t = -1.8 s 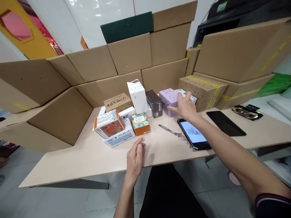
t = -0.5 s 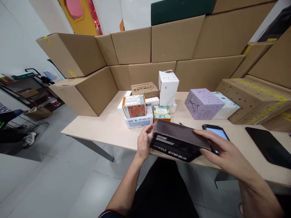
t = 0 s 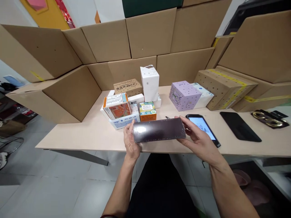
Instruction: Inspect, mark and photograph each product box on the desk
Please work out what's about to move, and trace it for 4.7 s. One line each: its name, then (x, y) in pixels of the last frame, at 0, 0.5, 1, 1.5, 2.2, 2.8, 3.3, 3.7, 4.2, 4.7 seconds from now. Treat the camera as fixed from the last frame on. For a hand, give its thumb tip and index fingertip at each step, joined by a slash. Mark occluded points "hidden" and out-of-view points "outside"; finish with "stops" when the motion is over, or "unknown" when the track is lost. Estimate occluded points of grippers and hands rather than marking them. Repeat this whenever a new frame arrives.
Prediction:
dark brown snack box: (159, 130) (159, 137) (158, 137) (159, 126) (160, 130) (164, 140) stops
black pen: (168, 117) (178, 125) (180, 124) (183, 120) (184, 116) (192, 126) (185, 124) stops
left hand: (129, 134)/(133, 122) (136, 143)/(143, 135) (138, 135)/(138, 128) (148, 139)/(132, 121) (150, 142)/(141, 127) (139, 147)/(150, 140) (146, 138)/(151, 132) stops
right hand: (177, 137)/(177, 118) (186, 133)/(181, 128) (181, 128)/(178, 126) (183, 124)/(184, 121) (183, 123)/(177, 118) (189, 125)/(188, 120) (175, 120)/(172, 119) (171, 121)/(172, 124) stops

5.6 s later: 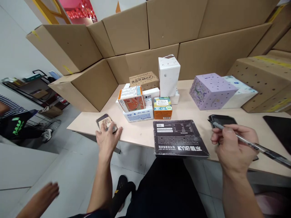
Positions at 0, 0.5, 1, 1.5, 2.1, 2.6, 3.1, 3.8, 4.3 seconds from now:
black pen: (249, 144) (243, 140) (230, 137) (200, 124) (196, 125) stops
rugged black handheld phone: (230, 132) (230, 132) (230, 132) (230, 132) (227, 131) (239, 129) (224, 150) (205, 148) (202, 147)
phone in patterned case: (106, 124) (96, 124) (93, 117) stops
left hand: (119, 129)/(113, 124) (111, 120)/(104, 122) (108, 114)/(100, 113) (157, 147)/(158, 132) (160, 140)/(162, 130) (153, 160)/(160, 150) (199, 146)/(217, 142) (187, 133)/(202, 137) (184, 132)/(200, 135)
right hand: (223, 128)/(228, 127) (220, 125)/(224, 126) (212, 126)/(213, 123) (203, 129)/(192, 123) (213, 138)/(244, 127) (245, 146)/(264, 134) unknown

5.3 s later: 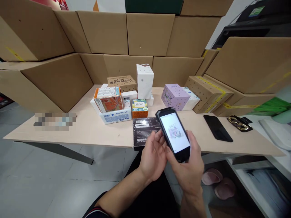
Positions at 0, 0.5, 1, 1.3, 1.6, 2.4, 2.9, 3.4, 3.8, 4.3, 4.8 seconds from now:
dark brown snack box: (147, 131) (147, 131) (153, 133) (154, 134) (151, 133) (187, 97) (163, 96) (161, 98) stops
rugged black handheld phone: (174, 134) (192, 129) stops
white Super Meal box: (145, 81) (145, 81) (145, 81) (145, 81) (145, 81) (145, 81) (145, 81) (145, 81) (144, 83) (144, 102) (144, 127)
left hand: (155, 130)/(167, 129) (139, 150)/(137, 139) (145, 157)/(137, 138) (138, 154)/(142, 144) (131, 151)/(136, 141) (134, 139)/(135, 130) (137, 136)/(137, 131) (138, 137)/(138, 133) (138, 138)/(139, 135) (131, 133)/(131, 126) (117, 129)/(122, 120)
right hand: (169, 146)/(191, 131) (186, 134)/(203, 125) unknown

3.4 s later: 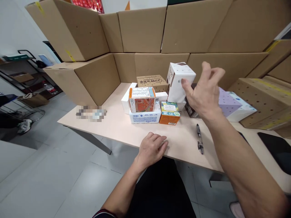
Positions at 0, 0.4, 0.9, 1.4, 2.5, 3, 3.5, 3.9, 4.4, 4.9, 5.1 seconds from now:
black pen: (200, 139) (200, 139) (200, 139) (200, 139) (200, 139) (202, 136) (224, 151) (234, 144) (227, 146) outside outside
white Super Meal box: (180, 82) (179, 83) (179, 105) (178, 135) (180, 144) (180, 143) (177, 142) (188, 148) (184, 125) (191, 146) (197, 155)
left hand: (166, 143)/(167, 139) (166, 144)/(167, 141) (161, 138)/(161, 129) (148, 131)/(151, 121) (154, 139)/(160, 133) (155, 144)/(156, 130) (153, 155)/(157, 139) (162, 162)/(167, 137) (171, 139)/(158, 112) (171, 142)/(161, 121) (174, 143)/(167, 125)
right hand: (182, 82)/(200, 66) (174, 83)/(189, 72) unknown

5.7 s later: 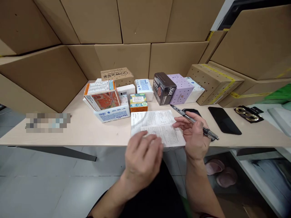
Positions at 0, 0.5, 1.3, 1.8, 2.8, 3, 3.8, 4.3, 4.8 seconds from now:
black pen: (195, 122) (182, 115) (179, 116) (181, 115) (173, 121) stops
rugged black handheld phone: (196, 120) (196, 120) (196, 120) (196, 120) (196, 120) (195, 124) (203, 143) (182, 145) (189, 143)
white Super Meal box: (156, 129) (155, 130) (153, 130) (154, 129) (153, 127) (153, 127) (148, 130) stops
left hand: (158, 145)/(162, 138) (176, 145)/(169, 132) (176, 145)/(167, 131) (176, 146)/(167, 132) (170, 139)/(165, 133) (170, 139)/(165, 133) (168, 143)/(169, 133) (165, 147)/(160, 128) (174, 151)/(171, 132)
right hand: (197, 120)/(188, 114) (166, 112)/(163, 114) (163, 117)/(164, 121) (165, 114)/(166, 119) (182, 119)/(178, 110) (186, 129)/(201, 116) (218, 143)/(184, 134) (199, 143)/(172, 139) (180, 154)/(200, 135)

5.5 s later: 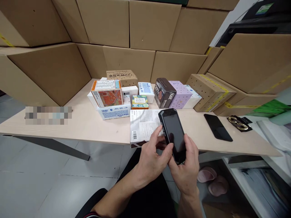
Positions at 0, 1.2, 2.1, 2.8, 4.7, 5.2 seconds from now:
rugged black handheld phone: (174, 136) (171, 134) (186, 128) (189, 129) stops
white Super Meal box: (149, 127) (149, 127) (149, 127) (151, 127) (237, 68) (237, 68)
left hand: (170, 146)/(163, 126) (169, 143)/(161, 124) (137, 138)/(135, 128) (131, 144)/(134, 134) (143, 138)/(145, 129) (141, 126)/(133, 113)
right hand: (168, 149)/(186, 134) (167, 147)/(185, 131) (181, 135)/(196, 124) (162, 151)/(170, 132) (207, 73)/(224, 62) (141, 120)/(142, 107)

